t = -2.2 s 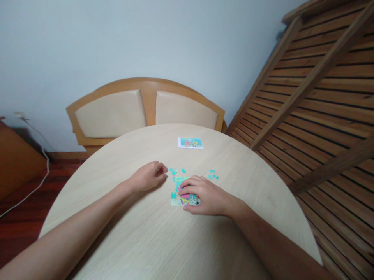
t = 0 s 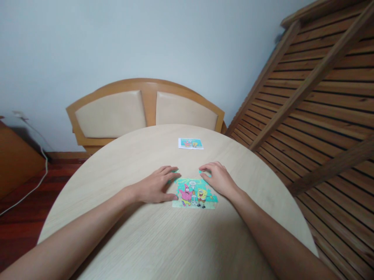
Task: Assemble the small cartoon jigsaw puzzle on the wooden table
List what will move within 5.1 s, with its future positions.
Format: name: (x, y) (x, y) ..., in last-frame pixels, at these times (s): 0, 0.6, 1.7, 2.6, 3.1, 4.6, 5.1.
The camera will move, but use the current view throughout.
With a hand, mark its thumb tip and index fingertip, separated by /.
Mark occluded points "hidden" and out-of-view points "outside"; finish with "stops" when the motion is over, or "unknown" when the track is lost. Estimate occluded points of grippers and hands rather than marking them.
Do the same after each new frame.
turquoise puzzle piece: hidden hidden hidden hidden hidden (168, 182) (177, 184)
left hand: (177, 199)/(182, 178) (183, 203)/(187, 181) (182, 186)/(185, 177) (181, 192)/(182, 192) (179, 193)/(182, 193) (167, 183)/(167, 181) (175, 183)/(173, 186)
right hand: (202, 173)/(199, 171) (202, 174)/(202, 172) (198, 175)/(195, 174) (188, 197)/(188, 192) (189, 201)/(185, 197) (187, 206)/(181, 198) (188, 204)/(184, 198)

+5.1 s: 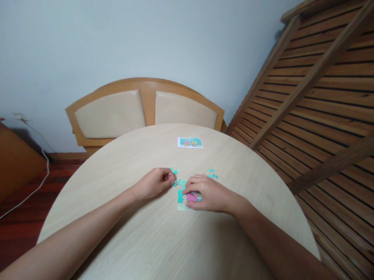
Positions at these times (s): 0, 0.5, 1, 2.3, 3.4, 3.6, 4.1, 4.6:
left hand: (174, 182)/(173, 185) (180, 185)/(180, 189) (179, 185)/(179, 189) (175, 174)/(178, 169) (167, 172)/(169, 166) (167, 172)/(169, 168) (179, 189)/(184, 177) (179, 192)/(184, 179)
right hand: (188, 204)/(184, 197) (187, 204)/(183, 198) (189, 204)/(181, 193) (188, 206)/(181, 189) (216, 176)/(212, 172) (218, 175)/(214, 173) (221, 172)/(218, 173) (220, 176)/(218, 174)

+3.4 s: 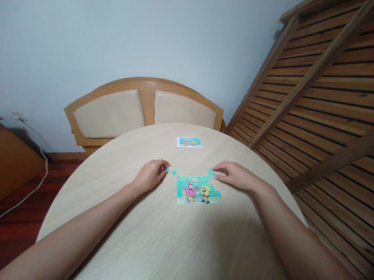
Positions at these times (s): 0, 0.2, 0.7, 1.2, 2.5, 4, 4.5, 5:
turquoise puzzle piece: (214, 176) (215, 173) (216, 174) (216, 174) (214, 172) (185, 192) (185, 192) hidden
left hand: (166, 171)/(168, 166) (166, 171)/(169, 167) (179, 188)/(183, 176) (178, 191)/(183, 178) (178, 186)/(183, 178) (180, 191)/(186, 192) stops
right hand: (215, 176)/(211, 171) (217, 175)/(214, 173) (220, 171)/(217, 173) (219, 176)/(217, 173) (215, 173)/(211, 172) (197, 204)/(190, 190) stops

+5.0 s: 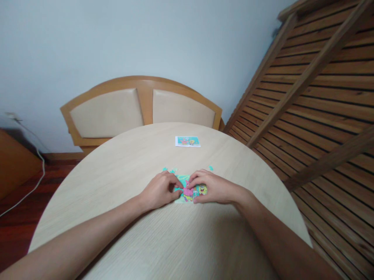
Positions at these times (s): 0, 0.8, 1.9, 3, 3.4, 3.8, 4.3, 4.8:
partly assembled cartoon jigsaw puzzle: (195, 190) (196, 189) (183, 184) stops
pale puzzle piece: hidden (175, 167) (175, 167) (164, 166) (175, 168) (183, 179) (205, 191) (204, 194)
left hand: (180, 192)/(183, 191) (186, 214)/(197, 204) (176, 190)/(183, 188) (166, 168)/(167, 164) (174, 172)/(173, 165) (185, 182)/(181, 173) (187, 206)/(194, 197) (186, 206)/(193, 199)
right hand: (194, 204)/(187, 191) (212, 170)/(208, 168) (214, 173)/(212, 169) (211, 172)/(209, 169) (197, 173)/(194, 172) (185, 183)/(182, 181) (205, 189)/(204, 190) (207, 194)/(204, 195)

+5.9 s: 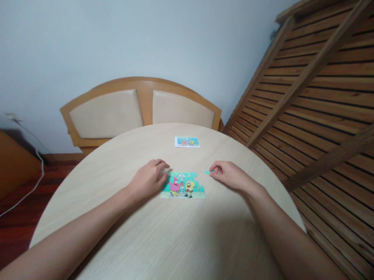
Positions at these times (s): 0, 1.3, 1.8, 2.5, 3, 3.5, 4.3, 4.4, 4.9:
turquoise puzzle piece: hidden (162, 170) (175, 176) hidden hidden hidden hidden hidden hidden
turquoise puzzle piece: (211, 172) (211, 174) (210, 175) (206, 175) (201, 180) (202, 178) (200, 179) (196, 179) (182, 183)
left hand: (168, 175)/(170, 171) (162, 170)/(164, 170) (173, 175)/(174, 177) (182, 190)/(187, 183) (182, 190)/(187, 183) (181, 189)/(185, 184) (180, 189)/(183, 184) (179, 189)/(182, 183) (176, 192)/(183, 179)
right hand: (211, 175)/(210, 173) (214, 175)/(209, 173) (214, 176)/(212, 175) (205, 174)/(206, 176) (203, 181)/(201, 179) (203, 179)/(202, 178) (202, 180)/(201, 179) (197, 181)/(197, 180) (183, 187)/(181, 184)

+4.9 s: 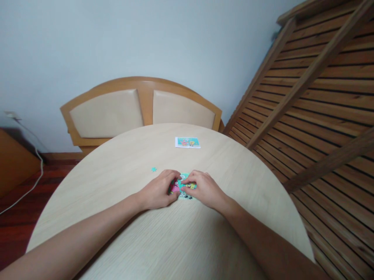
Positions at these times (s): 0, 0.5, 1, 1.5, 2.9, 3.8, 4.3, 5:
turquoise puzzle piece: (182, 184) (183, 185) (185, 185) (201, 180) (200, 183) (199, 179) (198, 179) hidden
left hand: (176, 193)/(183, 180) (175, 193)/(182, 182) (176, 193)/(183, 182) (178, 192)/(186, 183) (178, 192)/(186, 183) (179, 192)/(187, 184) (179, 195)/(193, 188) (192, 212)/(200, 193)
right hand: (183, 188)/(181, 185) (186, 189)/(185, 185) (186, 189)/(186, 185) (201, 181)/(202, 180) (202, 184)/(200, 186) (202, 182)/(197, 184) stops

